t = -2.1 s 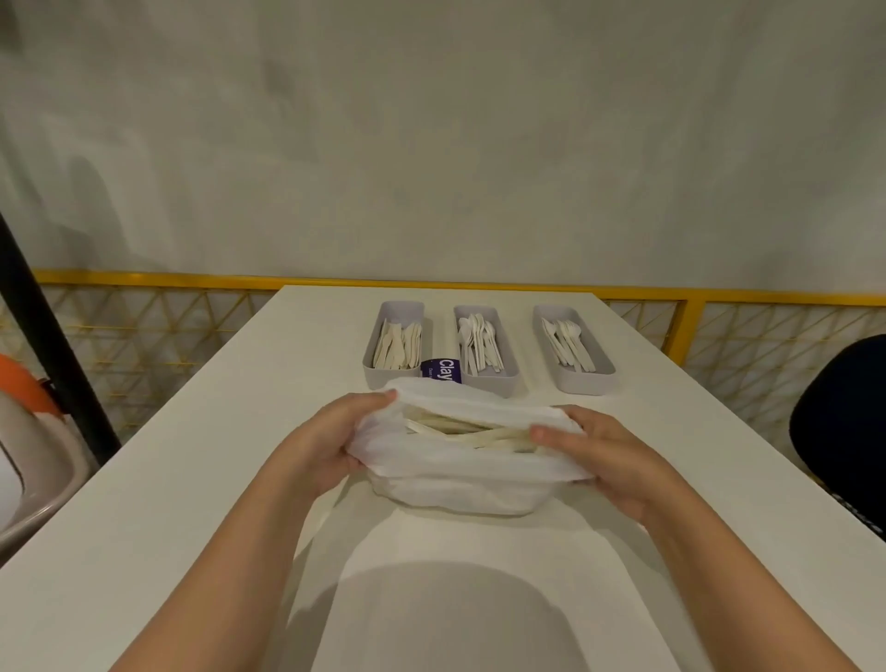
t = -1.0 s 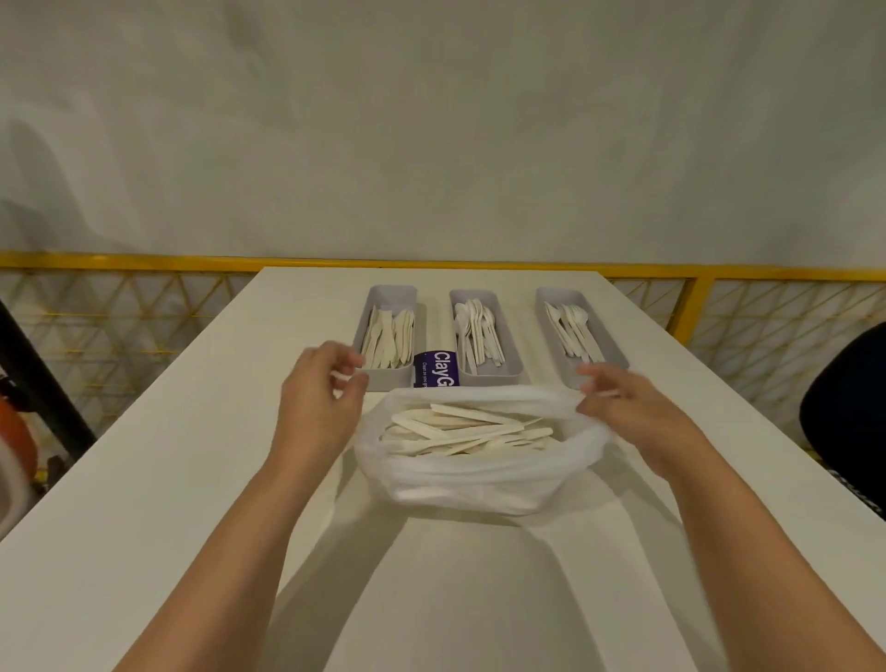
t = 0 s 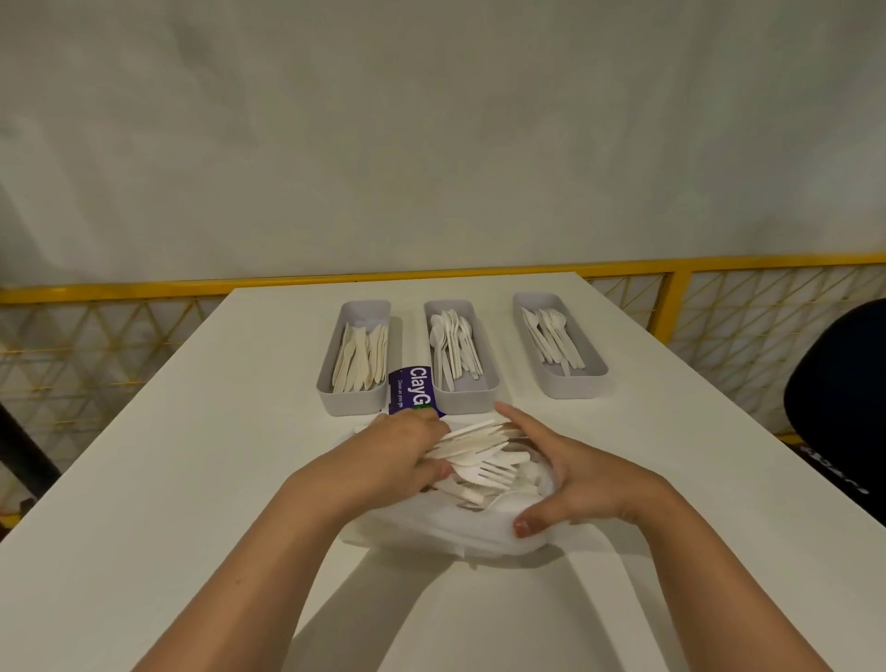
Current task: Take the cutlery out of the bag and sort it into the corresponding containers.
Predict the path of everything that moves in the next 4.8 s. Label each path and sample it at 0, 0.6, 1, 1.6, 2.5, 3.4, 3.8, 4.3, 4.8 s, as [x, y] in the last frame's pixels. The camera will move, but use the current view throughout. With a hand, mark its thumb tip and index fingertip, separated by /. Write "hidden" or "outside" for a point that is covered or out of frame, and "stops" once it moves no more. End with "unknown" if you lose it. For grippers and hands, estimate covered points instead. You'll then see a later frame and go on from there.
bunch of white plastic cutlery: [473, 454] [397, 354] [390, 352] [397, 353] [391, 359] [404, 352] [409, 355] [396, 357] [369, 345]
bunch of white plastic forks: hidden hidden hidden hidden hidden hidden hidden [435, 331] [420, 369]
left hand: [458, 457]/[454, 440] [407, 326]/[424, 327] [401, 328]/[413, 322] [405, 325]/[424, 320] [401, 331]/[414, 336] [408, 325]/[425, 318] [418, 325]/[436, 320] [405, 325]/[425, 329] [409, 316]/[406, 329]
right hand: [511, 531]/[491, 403] [496, 511]/[472, 466] [475, 463]/[467, 459] [401, 315]/[394, 331] [417, 321]/[394, 313] [415, 315]/[404, 325] [411, 312]/[396, 303] [439, 296]/[424, 310] [383, 372]/[379, 388]

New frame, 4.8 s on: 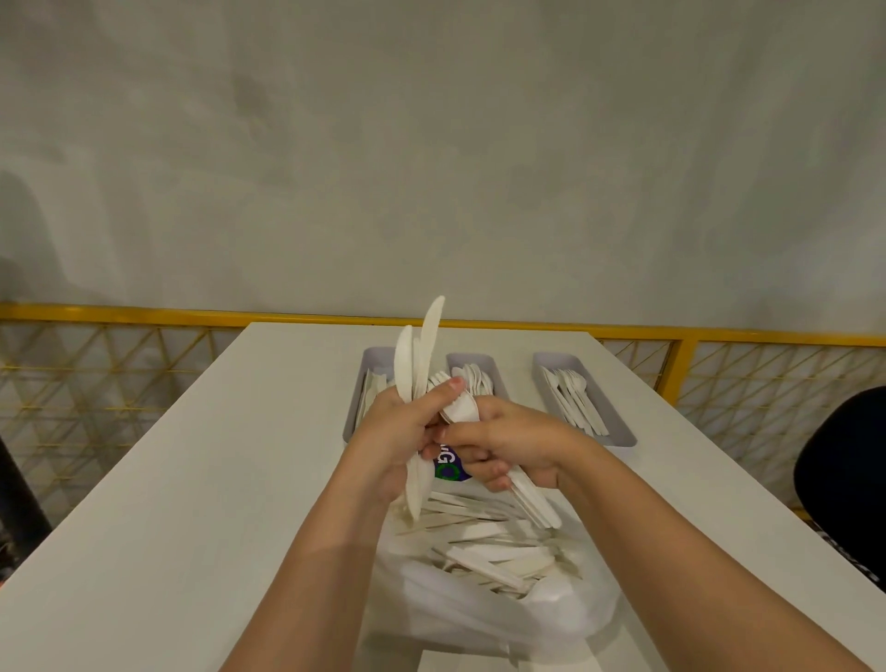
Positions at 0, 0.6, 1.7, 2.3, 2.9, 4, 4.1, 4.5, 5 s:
bunch of white plastic cutlery: [418, 405] [400, 407] [431, 401] [448, 405] [426, 405] hidden hidden hidden hidden
bunch of white plastic forks: [491, 443] [443, 401] [561, 391] [574, 400] stops
white plastic knives: hidden hidden hidden [453, 356] [421, 365] [380, 411] stops
white plastic spoon: hidden hidden hidden hidden [431, 424] [310, 376] [316, 375] [349, 354] [461, 361]
left hand: [459, 378]/[457, 391] [414, 354]/[417, 382] [440, 381]/[452, 370] [459, 379]/[482, 383] [428, 372]/[449, 373] [290, 345]/[310, 334] [293, 347]/[310, 337] [339, 343]/[350, 336] [465, 391]/[466, 342]
right hand: [431, 434]/[426, 450] [455, 415]/[440, 383] [568, 386]/[570, 380] [440, 348]/[447, 371] [423, 415]/[429, 415] [381, 403]/[378, 400] [379, 400]/[375, 403] [409, 367]/[404, 378] [455, 358]/[445, 366]

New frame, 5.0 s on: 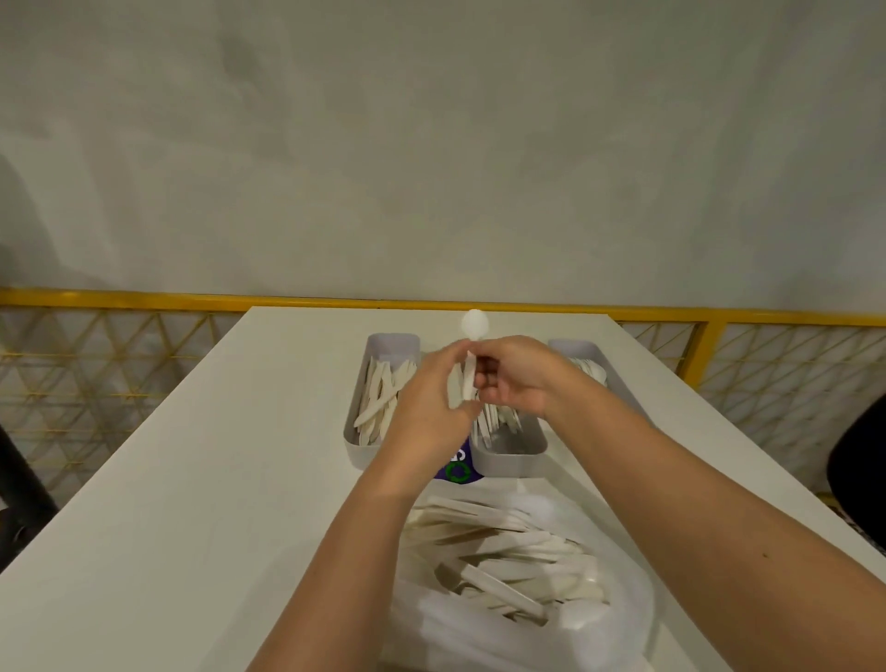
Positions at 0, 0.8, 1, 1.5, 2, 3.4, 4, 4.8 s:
white plastic spoon: [471, 353] [492, 395] [491, 395] [501, 399] [501, 399] [501, 399] [501, 399] hidden
small bunch of white plastic cutlery: hidden hidden hidden hidden hidden [440, 586] [439, 507] [522, 402]
left hand: [476, 388]/[477, 333] [492, 464]/[484, 427] [495, 466]/[485, 427] [483, 463]/[487, 467] [433, 561]/[438, 524] [409, 558]/[413, 561] [400, 484]/[408, 489] [508, 381]/[515, 383]
right hand: [464, 349]/[453, 358] [503, 397]/[499, 388] [494, 394]/[486, 383] [491, 508]/[485, 502] [469, 578]/[466, 528] [450, 582]/[446, 540] [467, 528]/[466, 521] [500, 353]/[469, 371]

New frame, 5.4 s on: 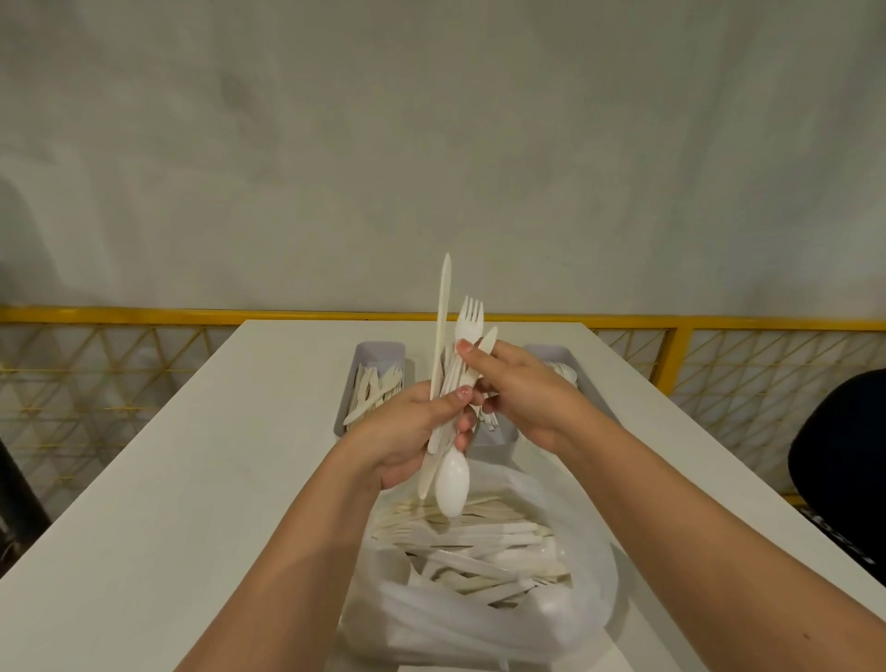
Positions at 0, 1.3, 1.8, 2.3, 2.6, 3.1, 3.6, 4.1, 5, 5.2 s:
small bunch of white plastic cutlery: [454, 388] [359, 382] [374, 385] [380, 389] [384, 392] [403, 394] [408, 407] [406, 408] [398, 404] [393, 401]
white plastic spoon: hidden [489, 363] [477, 397] [456, 403] stops
white plastic fork: [464, 344] [337, 351] [357, 346] [358, 344] [369, 342] [398, 336] [535, 319] [575, 391] [560, 382] [560, 382]
left hand: [473, 389]/[487, 406] [370, 363]/[383, 362] [385, 364]/[400, 368] [389, 368]/[403, 371] [398, 368]/[413, 374] [416, 375]/[428, 385] [422, 379]/[432, 389] [417, 379]/[429, 385] [408, 373]/[424, 381] [404, 370]/[421, 380]
right hand: [454, 343]/[440, 361] [526, 348]/[523, 344] [481, 368]/[469, 368] [435, 356]/[437, 363] [403, 318]/[394, 319] [396, 314]/[401, 323] [538, 272]/[520, 286] [583, 378]/[585, 356] [413, 357]/[392, 350] [413, 357]/[389, 356]

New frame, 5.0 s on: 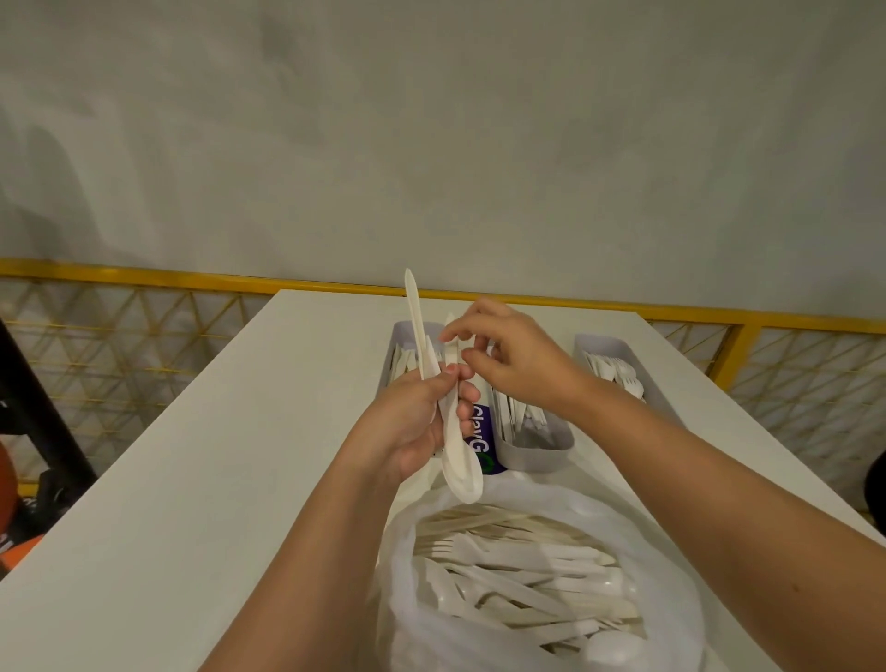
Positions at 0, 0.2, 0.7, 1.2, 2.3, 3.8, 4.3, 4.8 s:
white plastic bag of cutlery: [533, 582] [533, 582] [533, 582] [533, 582] [533, 582] [533, 582] [533, 582] [516, 590]
white plastic knives: hidden hidden [442, 342] [447, 341] [417, 383] stops
white plastic spoon: hidden hidden [416, 462] [360, 435] [346, 351] [528, 397] [549, 400] [549, 400]
left hand: [458, 364]/[477, 375] [454, 361]/[474, 375] [453, 362]/[467, 406] [385, 334]/[410, 384] [339, 295]/[367, 293] [508, 430]/[495, 397] [501, 461]/[487, 457] [423, 474]/[439, 486]
right hand: [464, 346]/[441, 337] [464, 347]/[436, 342] [470, 349]/[422, 324] [487, 341]/[483, 339] [381, 342]/[390, 369] [535, 385]/[529, 381] [502, 578]/[467, 512] [505, 583]/[511, 552]

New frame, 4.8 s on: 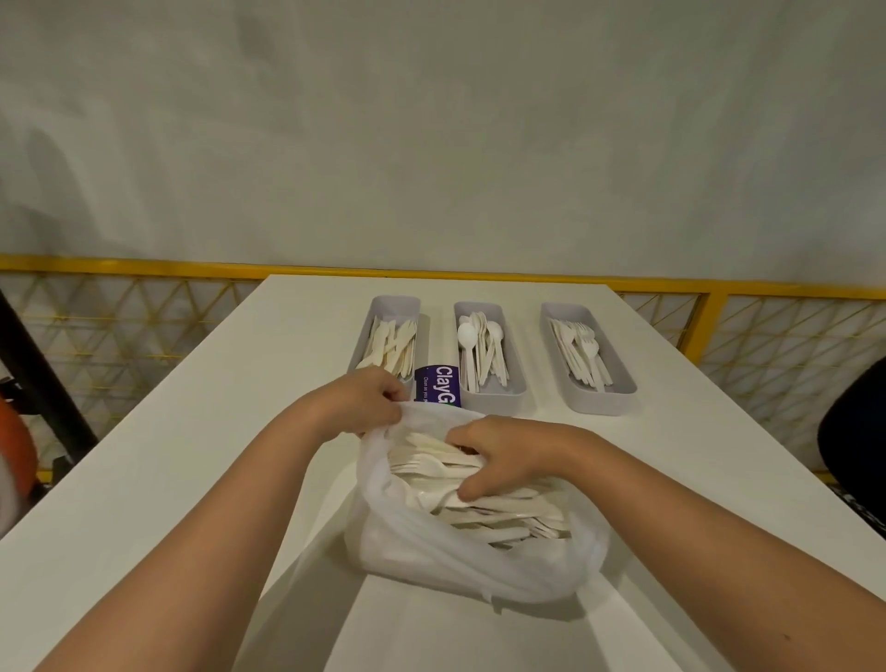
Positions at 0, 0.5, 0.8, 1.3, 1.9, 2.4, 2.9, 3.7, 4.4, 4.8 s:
white plastic bag of cutlery: [473, 510] [479, 508] [478, 504] [479, 513] [492, 471] stops
bunch of white plastic knives and forks: [446, 464] [445, 428] [445, 410] [514, 350] [551, 310] [555, 303] [572, 306] [573, 304] [570, 319] [583, 317]
white plastic knife: hidden hidden hidden hidden hidden hidden [533, 255] [522, 264] [497, 180] [521, 284]
left hand: [388, 412]/[403, 423] [385, 414]/[400, 416] [403, 386]/[410, 391] [407, 452]/[417, 452] [463, 353]/[482, 352] [541, 241]/[541, 261] [531, 242]/[538, 257] [509, 249]/[528, 269] [498, 217]/[506, 203] [507, 292]/[504, 309]
right hand: [455, 493]/[461, 470] [477, 463]/[461, 436] [475, 435]/[466, 406] [492, 344]/[488, 346] [531, 289]/[532, 291] [535, 282]/[532, 287] [544, 281]/[530, 281] [536, 291]/[533, 294] [527, 308]/[537, 317] [554, 272]/[549, 296]

